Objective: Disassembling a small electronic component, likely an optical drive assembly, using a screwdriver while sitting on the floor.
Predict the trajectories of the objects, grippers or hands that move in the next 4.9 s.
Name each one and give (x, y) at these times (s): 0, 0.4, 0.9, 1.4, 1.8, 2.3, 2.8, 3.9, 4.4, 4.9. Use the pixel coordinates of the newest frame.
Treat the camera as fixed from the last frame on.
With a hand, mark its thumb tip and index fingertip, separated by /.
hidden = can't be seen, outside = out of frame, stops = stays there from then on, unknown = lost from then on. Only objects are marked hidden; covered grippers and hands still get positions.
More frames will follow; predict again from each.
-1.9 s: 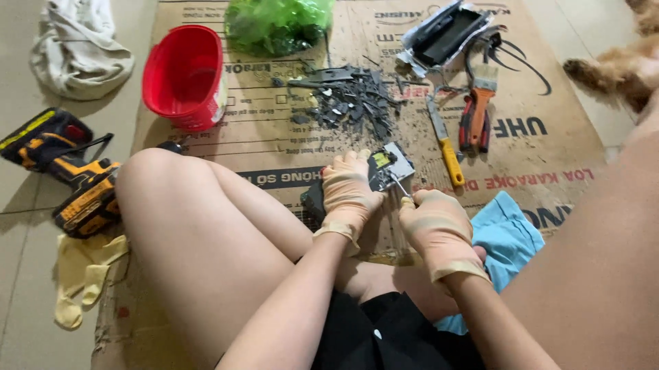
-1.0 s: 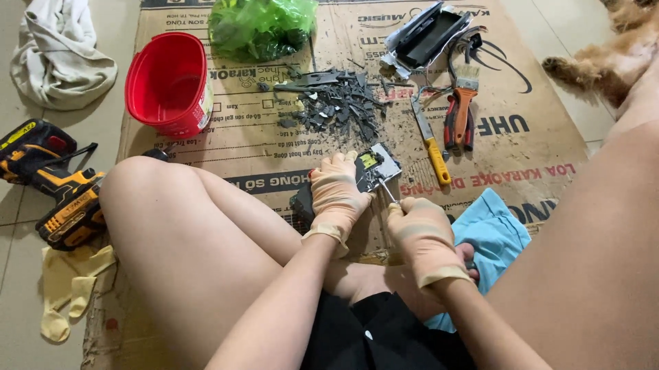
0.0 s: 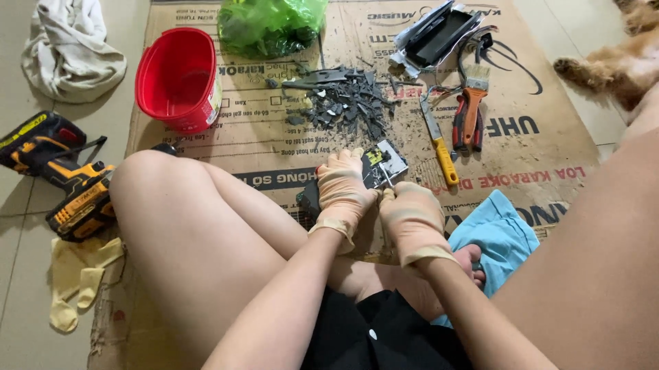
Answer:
wooden-handled screwdriver: (394, 191) (412, 198) (410, 199) (413, 178) (413, 189) (411, 188) (399, 198) (409, 179) (419, 160) (419, 160)
left hand: (377, 190)/(357, 150) (378, 189)/(358, 148) (378, 192)/(358, 148) (376, 190)/(355, 148) (378, 188)/(357, 148) (378, 190)/(357, 148) (378, 190)/(357, 147) (376, 189)/(357, 147) (382, 194)/(374, 149) (402, 204)/(401, 159)
right hand: (391, 190)/(393, 196) (413, 201)/(413, 198) (411, 204)/(411, 201) (414, 181)/(412, 189) (415, 192)/(414, 197) (413, 190)/(412, 194) (404, 199)/(402, 201) (412, 179)/(411, 187) (456, 150)/(462, 155) (451, 156)/(460, 159)

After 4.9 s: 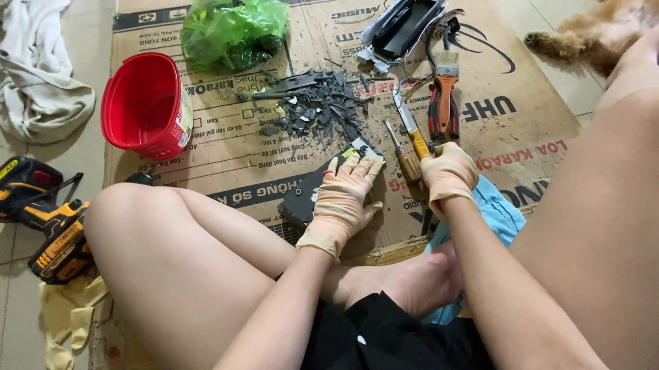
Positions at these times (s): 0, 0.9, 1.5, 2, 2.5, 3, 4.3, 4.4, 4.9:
yellow-handled knife: (414, 133) (423, 130) (425, 132) (422, 134) (415, 140) (398, 156) (381, 203) stops
left hand: (383, 207)/(378, 162) (376, 200)/(370, 160) (374, 193)/(361, 152) (373, 195)/(356, 158) (370, 192)/(353, 155) (367, 190)/(343, 156) (359, 196)/(317, 151) (358, 194)/(316, 151) (350, 194)/(315, 149)
right hand: (430, 153)/(440, 154) (426, 156)/(440, 155) (427, 156)/(444, 153) (425, 164)/(443, 159) (412, 168)/(426, 170) (419, 159)/(409, 170) (386, 205)/(391, 211) (385, 207)/(391, 211) (388, 212)/(392, 219)

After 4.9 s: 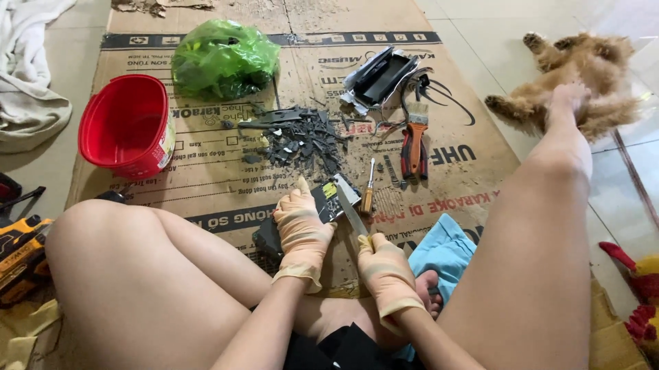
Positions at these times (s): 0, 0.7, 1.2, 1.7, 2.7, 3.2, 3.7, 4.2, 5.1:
yellow-handled knife: (362, 236) (362, 237) (371, 207) (357, 210) (347, 219) (342, 215) (351, 209) (343, 220) (345, 212)
black and silver optical drive assembly: (315, 211) (316, 211) (306, 202) stops
left hand: (329, 223)/(298, 179) (332, 224)/(301, 181) (322, 219)/(288, 195) (323, 219)/(288, 199) (316, 222)/(282, 197) stops
right hand: (365, 243)/(369, 249) (365, 241)/(370, 245) (373, 207)/(372, 216) (361, 218)/(364, 221) (349, 221)/(354, 236) (337, 221)/(342, 230) (357, 217)/(354, 225) (347, 224)/(349, 235) (345, 216)/(350, 227)

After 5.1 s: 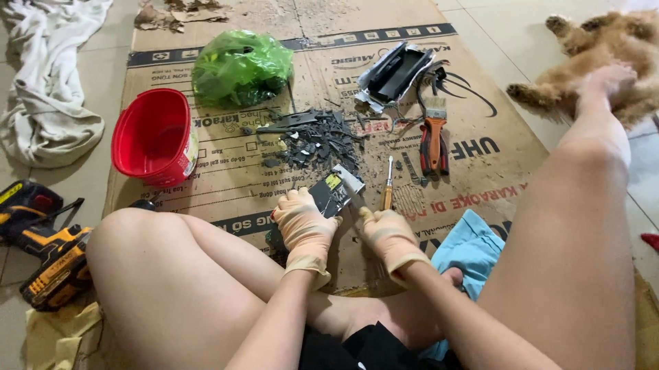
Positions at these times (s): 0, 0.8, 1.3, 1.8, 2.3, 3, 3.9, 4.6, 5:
right hand: (363, 214)/(369, 225) (363, 217)/(368, 227) (356, 218)/(362, 229) (356, 218)/(358, 232) (358, 225)/(358, 236) (365, 227)/(365, 233) (366, 230)/(360, 236) stops

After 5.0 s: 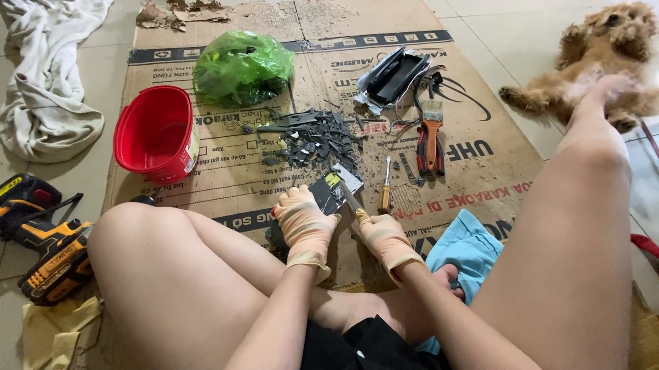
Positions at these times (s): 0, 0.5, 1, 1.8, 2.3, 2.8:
yellow-handled knife: (359, 212) (377, 206) (370, 205) (365, 202) (358, 214) (367, 213)
right hand: (366, 222)/(360, 231) (381, 212)/(381, 222) (373, 212)/(372, 223) (367, 204)/(369, 220) (363, 219)/(362, 230) (373, 217)/(374, 228)

